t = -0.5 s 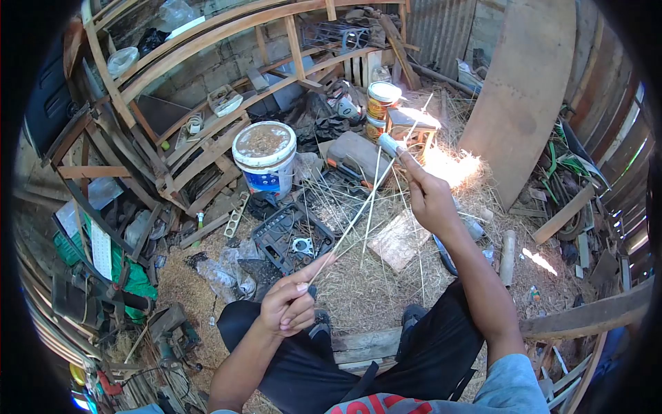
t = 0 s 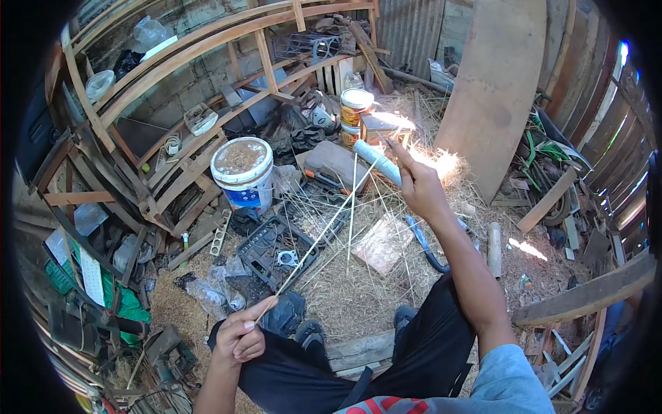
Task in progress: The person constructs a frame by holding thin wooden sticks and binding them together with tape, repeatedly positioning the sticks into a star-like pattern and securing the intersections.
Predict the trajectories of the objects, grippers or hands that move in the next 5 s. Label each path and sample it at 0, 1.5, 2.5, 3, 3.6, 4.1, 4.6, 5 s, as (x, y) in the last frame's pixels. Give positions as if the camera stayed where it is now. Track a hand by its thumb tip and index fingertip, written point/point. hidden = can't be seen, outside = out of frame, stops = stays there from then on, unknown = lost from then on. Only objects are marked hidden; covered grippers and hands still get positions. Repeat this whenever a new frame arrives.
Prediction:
long thin bamboo stick: (337, 214) (278, 165) (332, 169) (322, 171) (307, 175) (312, 169) (322, 177) (340, 175)
small metal knife: (394, 158) hidden (316, 221) (348, 201) (311, 241) (281, 274) (306, 237) (318, 237)
left hand: (248, 325)/(272, 300) (269, 261)/(278, 222) (297, 271)/(312, 235) (289, 274)/(302, 240) (279, 276)/(293, 243) (280, 281)/(292, 245) (288, 284)/(302, 246) (292, 292)/(308, 253)
right hand: (403, 168)/(395, 140) (356, 256)/(363, 236) (349, 246)/(323, 215) (358, 219)/(349, 190) (379, 240)/(376, 226) (324, 292)/(291, 271) (342, 259)/(313, 229) (354, 252)/(322, 225)

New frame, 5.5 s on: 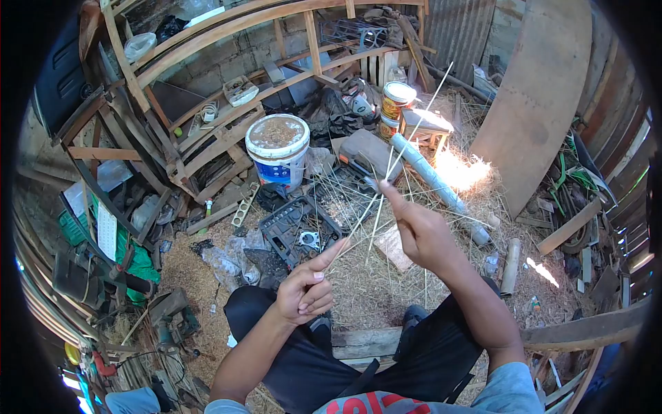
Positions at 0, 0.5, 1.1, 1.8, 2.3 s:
long thin bamboo stick: (391, 169) (380, 156) (372, 159) (378, 153) (393, 183)
small metal knife: (375, 186) (319, 249) (329, 228) (325, 238) (410, 177)
right hand: (397, 222)/(383, 186) (360, 275)/(331, 249) (367, 259)/(341, 229) (366, 264)/(338, 235) (422, 198)/(413, 161)

